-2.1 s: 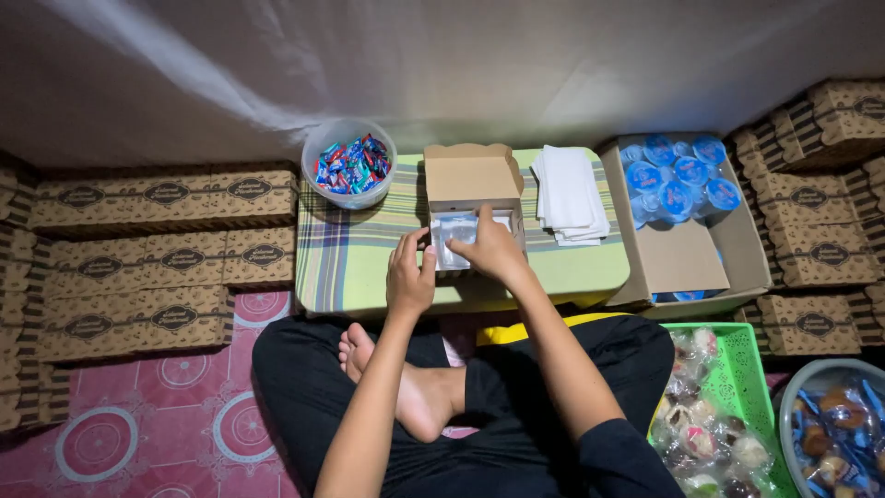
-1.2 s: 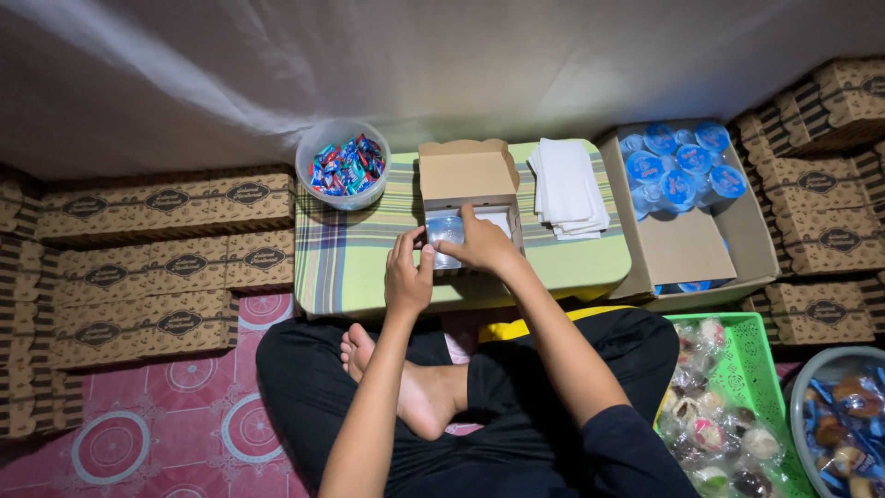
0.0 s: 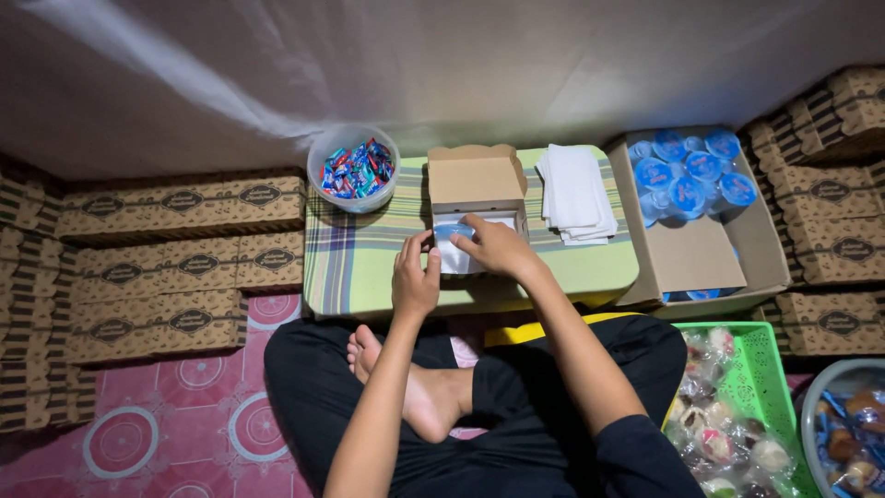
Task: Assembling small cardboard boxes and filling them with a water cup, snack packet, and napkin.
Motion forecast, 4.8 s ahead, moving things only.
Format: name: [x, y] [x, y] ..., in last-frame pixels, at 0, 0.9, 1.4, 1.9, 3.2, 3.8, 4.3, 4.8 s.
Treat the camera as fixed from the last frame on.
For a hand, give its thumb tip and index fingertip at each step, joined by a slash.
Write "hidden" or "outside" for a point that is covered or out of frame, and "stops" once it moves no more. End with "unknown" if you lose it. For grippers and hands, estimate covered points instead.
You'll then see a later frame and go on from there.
left hand: [436, 251]/[433, 234] [434, 251]/[432, 232] [441, 253]/[432, 231] [440, 248]/[435, 229] [360, 172]/[351, 168] [353, 176]/[344, 167] [353, 161]/[354, 165] [367, 195]/[367, 187]
right hand: [457, 238]/[462, 226] [529, 230]/[524, 234] [525, 235]/[523, 235] [528, 237]/[527, 234] stops

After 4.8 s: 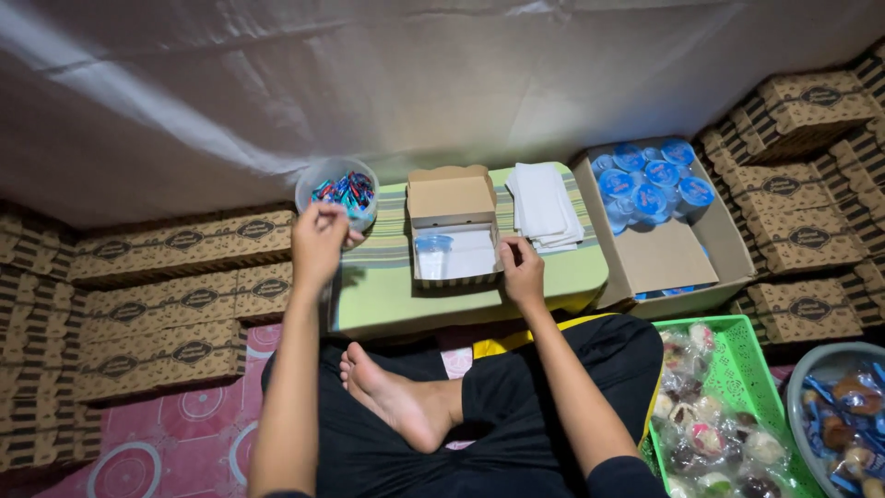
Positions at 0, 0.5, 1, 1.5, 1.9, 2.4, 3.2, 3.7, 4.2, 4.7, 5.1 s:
small blue wrapped candy: [336, 216] [415, 265] [434, 258] [437, 232] [431, 234] [430, 234] [439, 229] [428, 233] hidden hidden hidden
left hand: [344, 217]/[344, 210] [402, 273]/[404, 261] [422, 269]/[425, 259] [390, 267]/[387, 252] [391, 266]/[390, 254] [391, 267]/[392, 257] [391, 268]/[392, 259] [391, 267]/[392, 257] [391, 268]/[394, 256] [398, 268]/[398, 259] [436, 294]/[404, 242]
right hand: [502, 245]/[499, 244] [505, 240]/[504, 234] [451, 257]/[455, 243] [449, 228]/[440, 222] [437, 231]/[431, 233] [434, 229]/[434, 238] [448, 233]/[449, 219] [429, 225]/[431, 234] [430, 223]/[439, 240] [467, 217]/[465, 218] [485, 275]/[497, 243]

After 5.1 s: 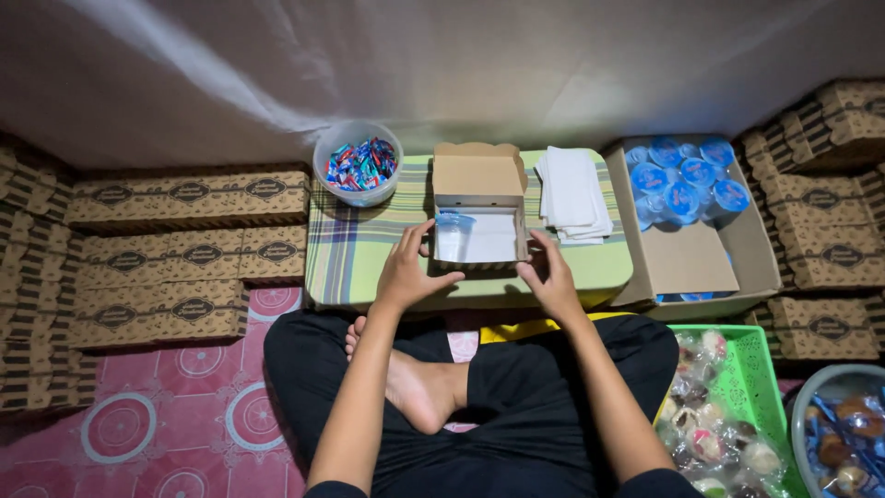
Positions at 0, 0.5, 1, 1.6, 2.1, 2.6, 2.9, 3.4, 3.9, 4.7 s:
thin clear straw: hidden hidden hidden hidden hidden hidden hidden [682, 231] [517, 201] [478, 206]
left hand: [463, 278]/[433, 220] [454, 273]/[432, 224] [449, 263]/[432, 224] [437, 247]/[429, 233] [436, 247]/[431, 236] [434, 250]/[430, 241] stops
right hand: [516, 263]/[530, 230] [509, 265]/[527, 239] [511, 257]/[527, 239] [517, 256]/[523, 241] [575, 254]/[572, 246] [642, 208]/[628, 205] [648, 220]/[638, 218] [684, 236]/[695, 230] [535, 216]/[543, 206] [498, 200]/[497, 207]

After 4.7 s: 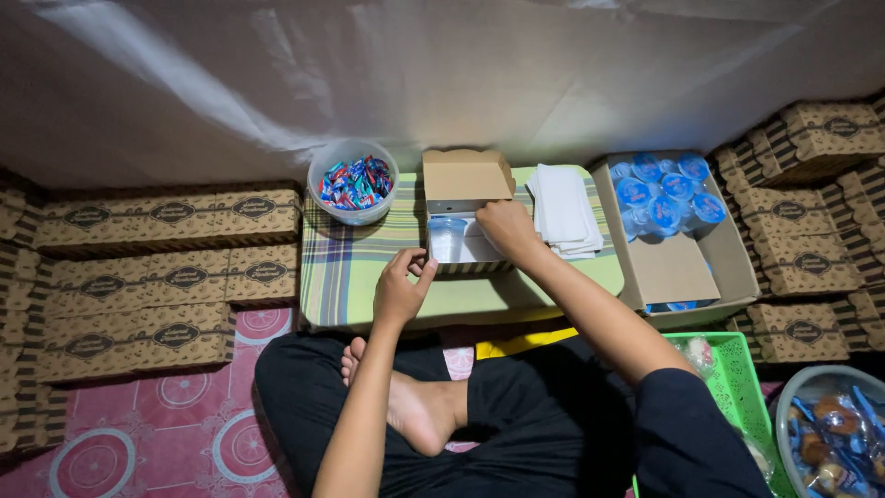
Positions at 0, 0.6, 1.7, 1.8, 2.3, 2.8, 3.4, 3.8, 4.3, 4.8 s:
wrapped white and pink cake: [697, 351] [697, 351] [697, 351] [697, 351] [697, 351] [697, 351] [708, 354] [730, 315] [523, 264] [490, 261]
left hand: [436, 264]/[426, 258] [435, 263]/[426, 257] [436, 260]/[429, 262] [438, 259]/[430, 259] [441, 259]/[434, 262] [430, 262]/[426, 265] [435, 260]/[430, 272] [433, 263]/[429, 269] [487, 263]/[478, 242] [465, 244]/[478, 245]
right hand: [492, 215]/[491, 222] [493, 214]/[491, 221] [534, 253]/[530, 246] [531, 253]/[529, 249] [534, 256]/[532, 253] [580, 254]/[573, 242] [688, 351]/[708, 349] [750, 317]/[733, 308] [517, 267]/[518, 244] [519, 281]/[519, 242]

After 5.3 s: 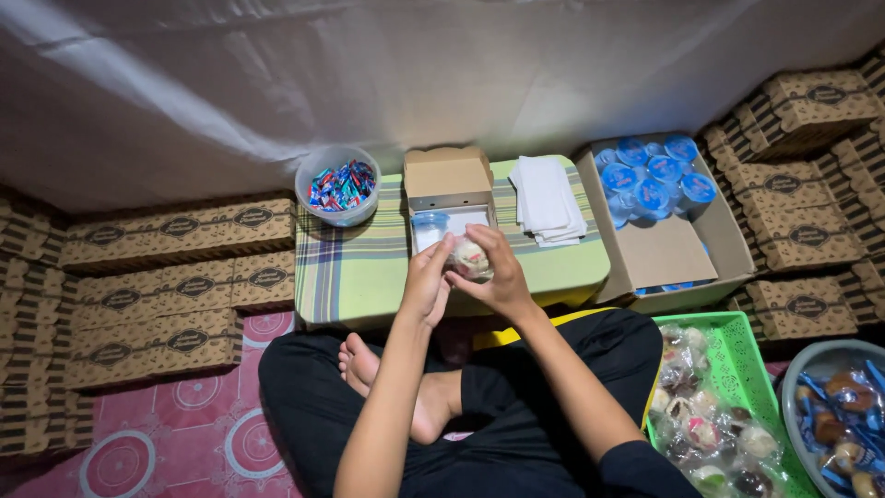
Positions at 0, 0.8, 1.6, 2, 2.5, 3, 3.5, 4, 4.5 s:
wrapped white and pink cake: [469, 257] [473, 263] [479, 257] [480, 252] [472, 250] [470, 247] [470, 241] [465, 230] [468, 244]
left hand: [450, 237]/[463, 240] [453, 254]/[467, 248] [440, 266]/[450, 263] [420, 257]/[427, 251] [472, 280]/[461, 235] [461, 269]/[460, 226] [461, 270]/[465, 221] [457, 247]/[461, 215] [453, 256]/[459, 234]
right hand: [447, 274]/[466, 230] [443, 280]/[458, 239] [455, 270]/[467, 236] [454, 270]/[465, 232] [470, 279]/[461, 229] [480, 275]/[462, 217] [482, 260]/[470, 218] [484, 239]/[477, 223] [483, 247]/[482, 239]

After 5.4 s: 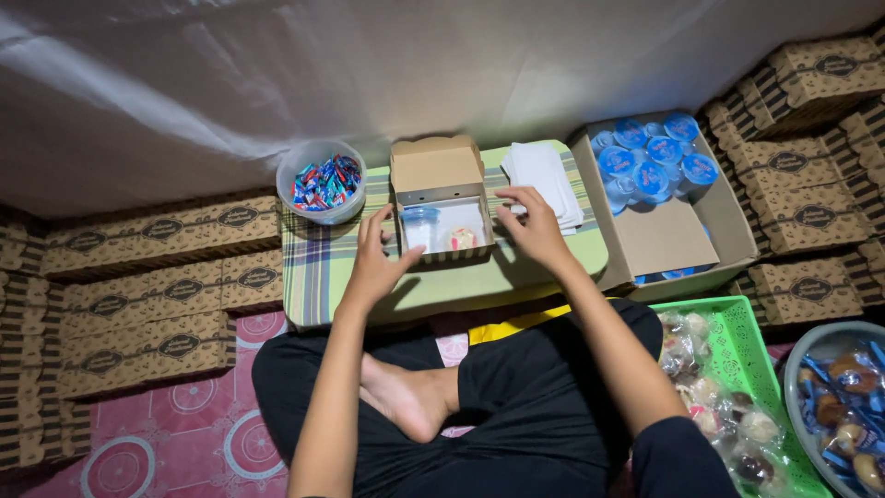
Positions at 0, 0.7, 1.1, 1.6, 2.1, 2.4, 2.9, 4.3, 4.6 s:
blue Susu Vanila bread packet: hidden hidden hidden hidden [862, 448] [876, 457] [801, 314] [451, 243] [446, 237]
left hand: [424, 246]/[392, 205] [423, 272]/[397, 229] [422, 271]/[399, 229] [425, 271]/[401, 237] [424, 266]/[408, 230] [424, 266]/[406, 231] [429, 273]/[406, 242] [420, 243]/[422, 246] [416, 238]/[420, 244]
right hand: [496, 212]/[494, 195] [481, 256]/[493, 215] [482, 253]/[494, 217] [526, 260]/[530, 236] [826, 413]/[855, 417] [840, 471]/[881, 466] [819, 320]/[818, 313] [486, 238]/[483, 238] [475, 246]/[477, 233]

